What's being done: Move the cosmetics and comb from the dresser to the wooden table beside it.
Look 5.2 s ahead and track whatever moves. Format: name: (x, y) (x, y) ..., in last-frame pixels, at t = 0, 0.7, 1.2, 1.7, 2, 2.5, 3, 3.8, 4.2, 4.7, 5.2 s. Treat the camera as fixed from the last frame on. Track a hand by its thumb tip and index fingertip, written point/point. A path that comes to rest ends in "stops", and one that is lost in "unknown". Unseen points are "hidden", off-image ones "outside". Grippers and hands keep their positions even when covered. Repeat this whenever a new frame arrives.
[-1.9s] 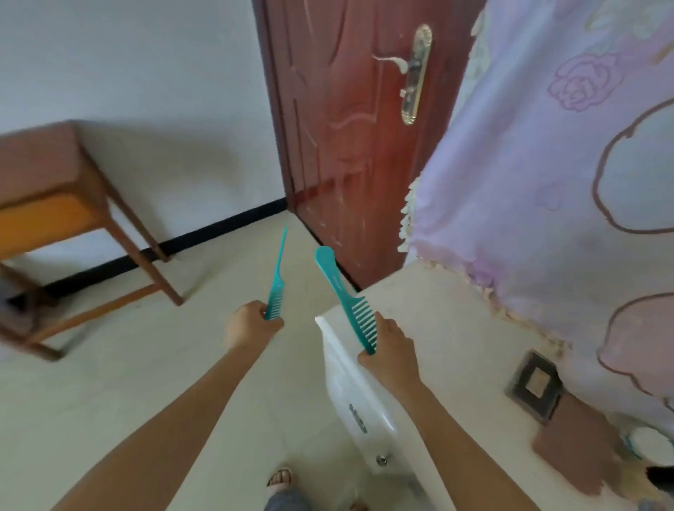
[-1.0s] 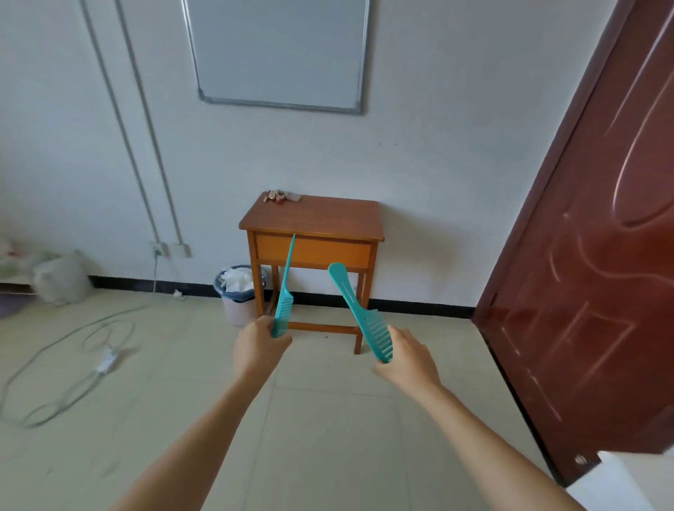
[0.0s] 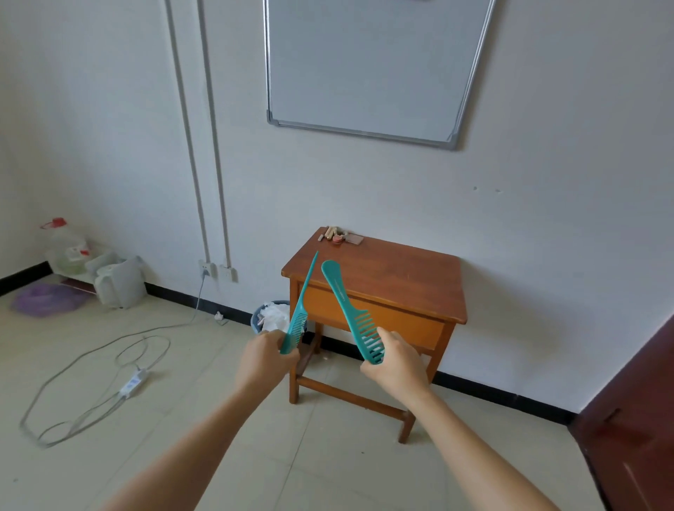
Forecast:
teal tail comb: (299, 313) (301, 250) (310, 263) (346, 256) (357, 255) (358, 253) (358, 253) (358, 253) (358, 253) (358, 253) hidden
teal wide-tooth comb: (355, 315) (345, 252) (373, 266) (383, 254) (382, 254) (378, 253) (366, 251) (362, 253) (362, 253) (362, 253) hidden
left hand: (293, 346)/(288, 341) (293, 259)/(289, 259) (302, 267)/(300, 267) (346, 255)/(341, 254) (356, 252)/(351, 249) (354, 246)/(347, 247) (323, 247)/(318, 247) (325, 251)/(320, 249) (349, 242)/(355, 239) (350, 276)/(372, 278) (234, 432)/(265, 457)
right hand: (359, 355)/(373, 322) (336, 270)/(351, 255) (358, 275)/(374, 267) (376, 262)/(385, 257) (377, 263)/(385, 256) (369, 260)/(380, 256) (354, 251)/(366, 251) (363, 273)/(371, 270) (368, 273)/(377, 279) (328, 326)/(341, 343) outside

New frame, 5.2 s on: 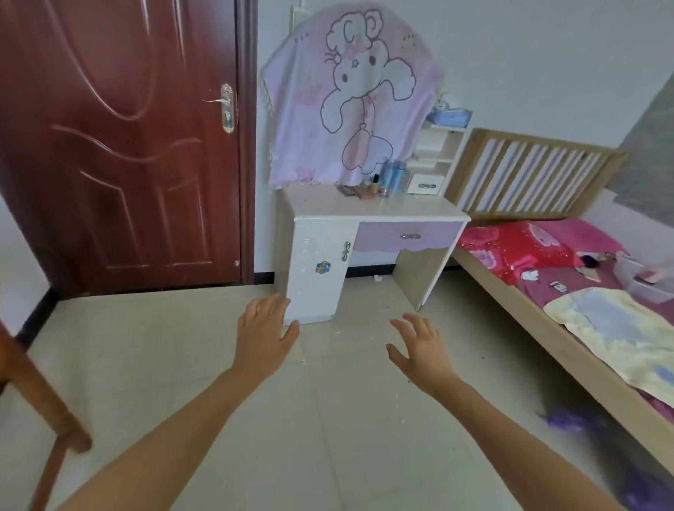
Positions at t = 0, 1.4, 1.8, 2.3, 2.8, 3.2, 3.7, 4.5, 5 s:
black makeup palette with clear lid: (347, 191) (347, 191) (347, 191) (347, 191) (347, 191) (347, 191) (347, 191) (346, 188) (320, 187)
pinkish-brown makeup case: (363, 192) (363, 192) (363, 192) (363, 192) (363, 192) (363, 192) (362, 191) (379, 184) (339, 181)
left hand: (293, 324)/(287, 317) (371, 185)/(363, 180) (366, 193)/(356, 191) (360, 192)/(354, 190) (344, 184)/(338, 185) (336, 186)/(332, 193) (336, 186)/(332, 193) (356, 192)/(341, 185) (331, 190)/(314, 184)
right hand: (389, 352)/(395, 330) (430, 198)/(431, 187) (417, 195)/(416, 184) (402, 197)/(400, 202) (375, 195)/(374, 191) (363, 192)/(369, 190) (362, 195)/(368, 189) (381, 188)/(383, 178) (348, 185)/(343, 175)

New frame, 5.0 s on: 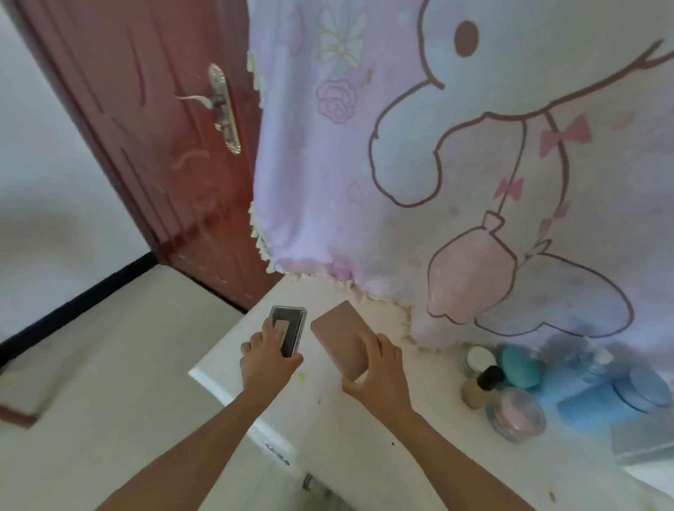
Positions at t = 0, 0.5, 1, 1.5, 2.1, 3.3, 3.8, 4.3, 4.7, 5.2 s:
black makeup palette with clear lid: (285, 330) (37, 509) outside hidden hidden outside outside outside outside outside
pinkish-brown makeup case: (344, 338) (168, 401) outside hidden hidden outside outside outside outside outside
left hand: (294, 354)/(268, 319) outside unknown
right hand: (341, 372)/(359, 329) (186, 444)/(180, 381) outside unknown

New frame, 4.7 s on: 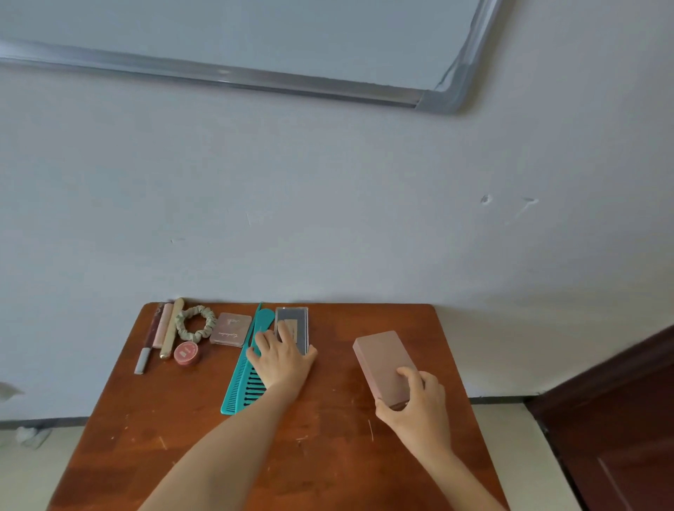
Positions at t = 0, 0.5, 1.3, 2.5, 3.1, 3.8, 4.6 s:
pinkish-brown makeup case: (385, 367) (338, 334) (329, 329) stops
left hand: (309, 341)/(279, 321) (235, 405)/(202, 374) (209, 439)/(189, 400) unknown
right hand: (373, 393)/(398, 360) (321, 360)/(348, 335) (321, 355)/(343, 332) unknown

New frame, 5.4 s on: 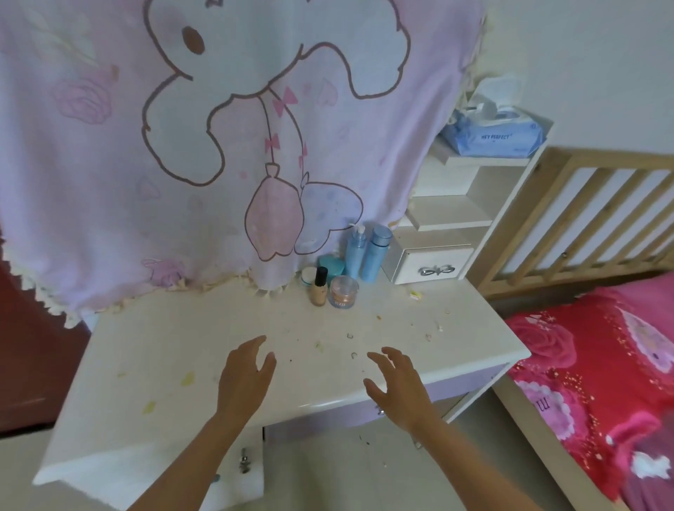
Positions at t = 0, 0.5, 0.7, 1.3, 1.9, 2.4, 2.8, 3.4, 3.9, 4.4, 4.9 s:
foundation bottle with black cap: (319, 288) (319, 288) (319, 288) (317, 289) (292, 297) (228, 400) outside hidden hidden hidden hidden
clear round jar of pink powder: (342, 292) (342, 292) (342, 292) (340, 291) (323, 295) (278, 353) outside hidden hidden hidden hidden
left hand: (269, 351)/(263, 335) (289, 305)/(279, 292) (307, 300)/(294, 288) (326, 291)/(311, 281) (303, 304)/(297, 289) (251, 388)/(227, 393) outside unknown
right hand: (365, 377)/(366, 347) (359, 304)/(361, 286) (354, 297)/(352, 280) (341, 318)/(338, 287) (325, 310)/(317, 289) (298, 382)/(276, 349) outside unknown

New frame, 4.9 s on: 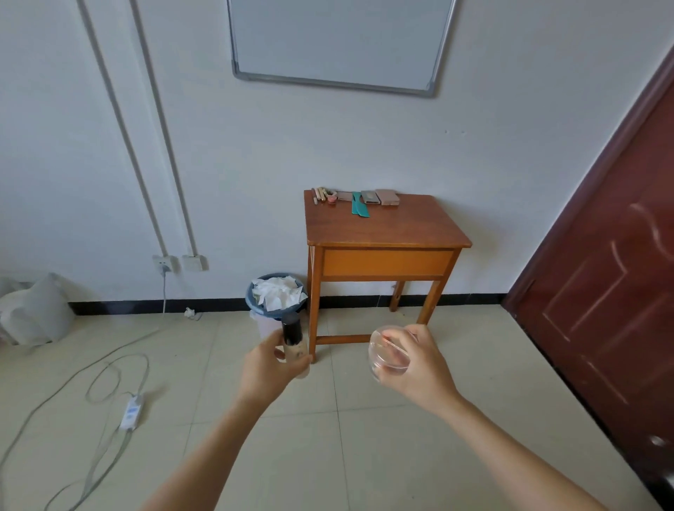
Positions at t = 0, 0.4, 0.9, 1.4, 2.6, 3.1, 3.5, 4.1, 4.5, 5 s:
foundation bottle with black cap: (295, 346) (314, 259) (325, 232) (350, 198) (376, 199) (373, 198) (374, 198) (374, 198) (374, 198) hidden
clear round jar of pink powder: (390, 352) (389, 280) (382, 244) (392, 212) (411, 207) (403, 208) (388, 209) stops
left hand: (310, 357)/(299, 340) (323, 272)/(317, 263) (333, 239)/(327, 230) (357, 204)/(352, 197) (382, 202)/(371, 197) (379, 202)/(368, 194) (357, 210)/(348, 204) (367, 205)/(363, 200) (400, 202)/(406, 198) (433, 238)/(452, 241)
right hand: (372, 367)/(378, 332) (374, 284)/(382, 260) (371, 244)/(374, 228) (381, 209)/(388, 198) (408, 205)/(410, 196) (399, 207)/(400, 196) (385, 209)/(385, 200) (405, 206)/(411, 200) (431, 238)/(446, 233) (456, 314)/(481, 309)

